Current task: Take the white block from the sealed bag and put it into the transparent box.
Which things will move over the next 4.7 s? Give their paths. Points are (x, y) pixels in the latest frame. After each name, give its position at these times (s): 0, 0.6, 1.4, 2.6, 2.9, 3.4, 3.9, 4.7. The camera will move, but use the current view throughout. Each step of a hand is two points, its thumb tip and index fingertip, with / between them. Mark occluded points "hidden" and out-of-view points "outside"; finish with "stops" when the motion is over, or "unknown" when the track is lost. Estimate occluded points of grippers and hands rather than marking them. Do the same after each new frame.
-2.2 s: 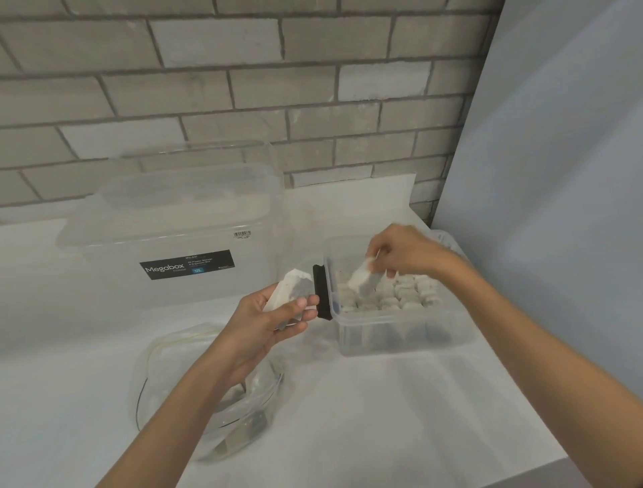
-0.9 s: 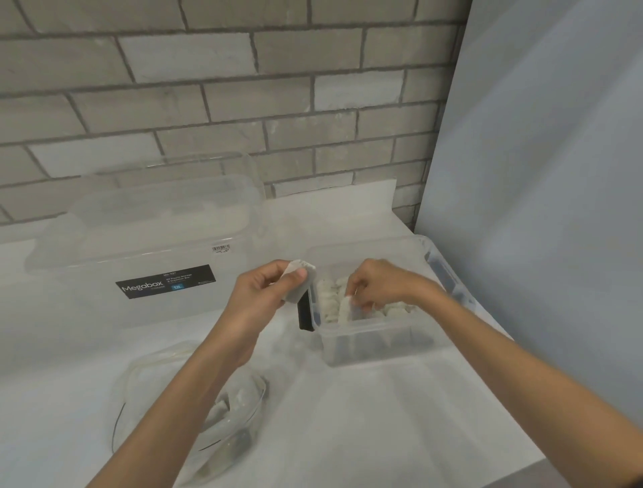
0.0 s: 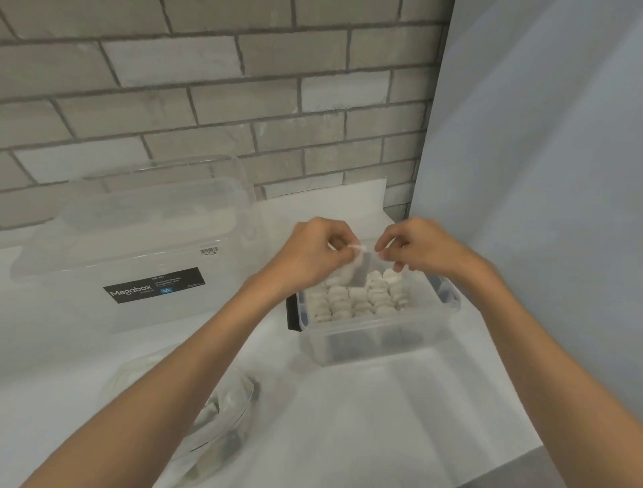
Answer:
small white sachet: hidden hidden hidden (158, 391) (133, 392) (89, 412) (100, 411) (284, 330)
small white sachet: hidden hidden hidden hidden hidden hidden (176, 393) (264, 303)
left hand: (359, 248)/(360, 251) (343, 315)/(349, 322) (287, 276)/(287, 273) (127, 375)/(134, 375) (127, 376)/(126, 382) (86, 386)/(87, 392) (76, 387)/(87, 395) (270, 319)/(266, 325)
right hand: (382, 255)/(377, 256) (413, 265)/(407, 267) (321, 274)/(311, 276) (167, 387)/(173, 384) (145, 386)/(152, 379) (154, 440)/(160, 430) (182, 367)/(181, 369) (246, 280)/(248, 277)

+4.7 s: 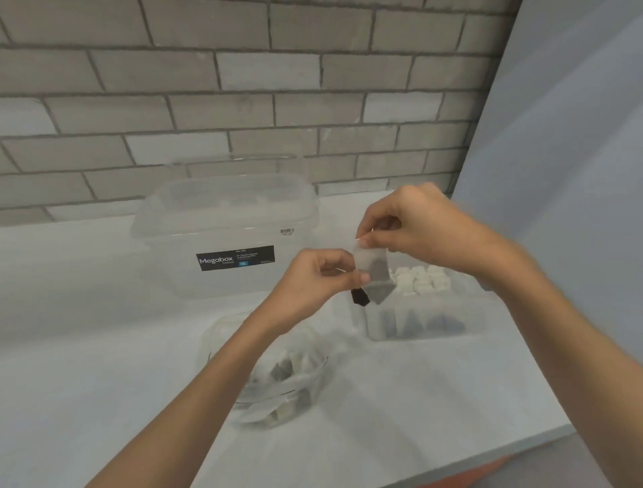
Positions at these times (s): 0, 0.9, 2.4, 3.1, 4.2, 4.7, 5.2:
small white sachet: (371, 262) (445, 286) hidden hidden hidden hidden hidden
small white sachet: hidden hidden hidden hidden (268, 294) (245, 323) (248, 323)
left hand: (368, 278)/(363, 283) (413, 300)/(419, 306) (271, 326)/(272, 331) (244, 364)/(257, 355) (267, 303)/(259, 292) (245, 303)/(245, 300) (239, 309)/(240, 304)
right hand: (358, 242)/(359, 242) (455, 263)/(443, 274) (282, 286)/(280, 294) (281, 353)/(278, 352) (272, 295)/(262, 290) (275, 327)/(267, 325) (297, 343)/(291, 346)

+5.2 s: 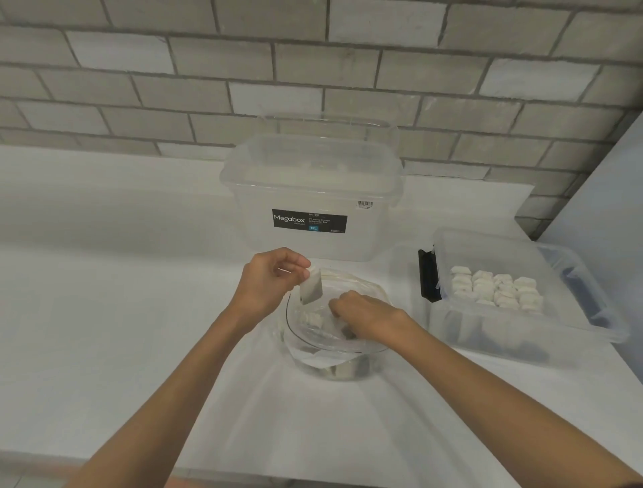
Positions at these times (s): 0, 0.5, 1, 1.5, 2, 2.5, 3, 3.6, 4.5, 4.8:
small white sachet: (311, 287) (313, 292) (356, 283) (468, 271) (505, 280) (544, 259) (473, 264) (449, 268) stops
small white sachet: hidden hidden (367, 264) (538, 273) hidden hidden hidden hidden hidden hidden
left hand: (306, 272)/(308, 266) (309, 279)/(311, 274) (356, 274)/(352, 265) (459, 263)/(465, 260) (488, 270)/(496, 268) (537, 248)/(540, 230) (478, 229)/(481, 218) (446, 233)/(451, 224) (324, 273)/(329, 268) (304, 313)/(310, 306)
right hand: (353, 319)/(346, 321) (350, 322)/(349, 321) (367, 263)/(362, 246) (544, 253)/(537, 258) (555, 308)/(542, 311) (558, 259)/(548, 239) (478, 255)/(475, 258) (457, 263)/(456, 267) (354, 273)/(350, 284) (324, 313)/(325, 318)

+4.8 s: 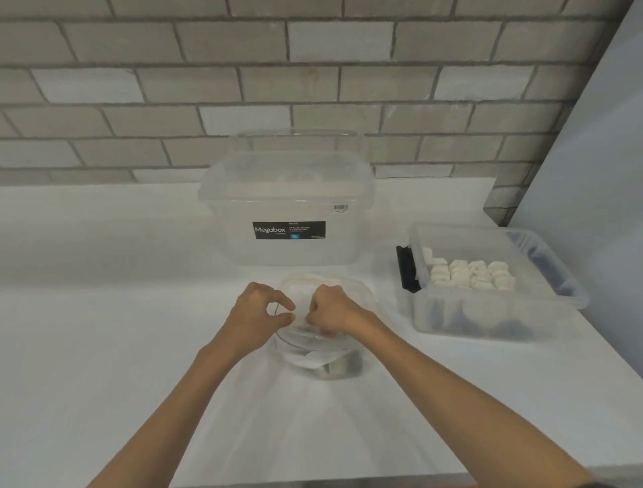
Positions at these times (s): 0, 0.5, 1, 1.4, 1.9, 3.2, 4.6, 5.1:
small white sachet: hidden hidden (301, 291) (280, 282) (284, 286) (316, 298) (410, 220) (392, 225)
small white sachet: hidden hidden hidden hidden hidden (338, 292) (454, 190) (448, 257)
small white sachet: hidden hidden hidden hidden hidden (322, 291) (415, 207) (397, 214)
left hand: (294, 318)/(298, 310) (289, 317)/(292, 308) (308, 272)/(311, 273) (281, 264)/(286, 264) (285, 268)/(287, 268) (322, 279)/(325, 284) (406, 222)/(400, 226) (387, 229)/(384, 232)
right hand: (313, 316)/(315, 320) (328, 308)/(323, 311) (320, 284)/(321, 283) (304, 325)/(307, 326) (319, 329)/(323, 333) (345, 277)/(340, 284) (461, 167)/(450, 169) (457, 239)/(446, 246)

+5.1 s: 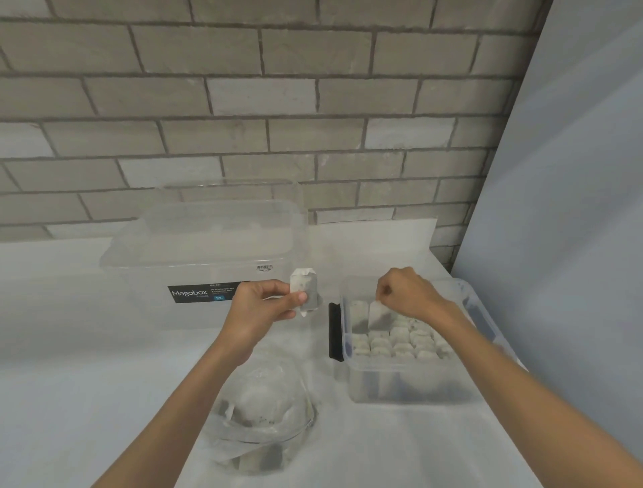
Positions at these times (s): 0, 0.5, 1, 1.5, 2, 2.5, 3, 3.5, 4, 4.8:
small white sachet: (305, 293) (319, 292) (355, 288) (348, 296) (390, 291) (438, 320) (429, 321) (421, 321) stops
small white sachet: (303, 285) (317, 283) (377, 281) (401, 319) stops
left hand: (305, 295)/(302, 297) (317, 292)/(314, 297) (358, 290)/(355, 291) (344, 289)/(333, 284) (383, 283)/(387, 271) (431, 307)/(431, 308) (418, 304)/(417, 300) (420, 255)/(414, 243) (409, 326)/(402, 334) (405, 333)/(403, 337)
right hand: (389, 294)/(379, 301) (387, 282)/(387, 286) (380, 264)/(374, 264) (402, 307)/(396, 307) (436, 286)/(423, 284) (484, 288)/(471, 288) (489, 296)/(472, 296) (465, 282)/(453, 282) (429, 300)/(421, 297) (437, 301)/(432, 301)

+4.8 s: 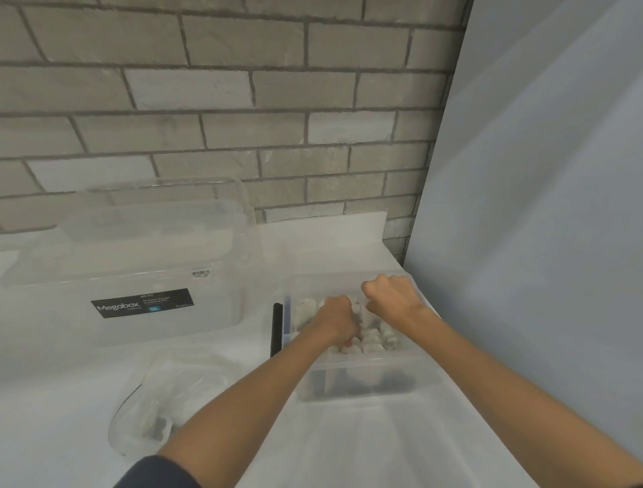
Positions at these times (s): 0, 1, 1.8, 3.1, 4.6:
clear plastic zip bag: (171, 405) (189, 439) (176, 433) (160, 460) (160, 460)
small white sachet: hidden hidden hidden (124, 440) (85, 422)
small white sachet: hidden hidden hidden (158, 417) (153, 380)
left hand: (351, 329)/(350, 332) (168, 415)/(190, 414) (146, 438)/(101, 390) (101, 465)/(115, 426) (109, 391)/(99, 388)
right hand: (381, 294)/(376, 295) (203, 406)/(188, 417) (148, 473)/(165, 408) (143, 431)/(140, 416) (147, 403)/(145, 389)

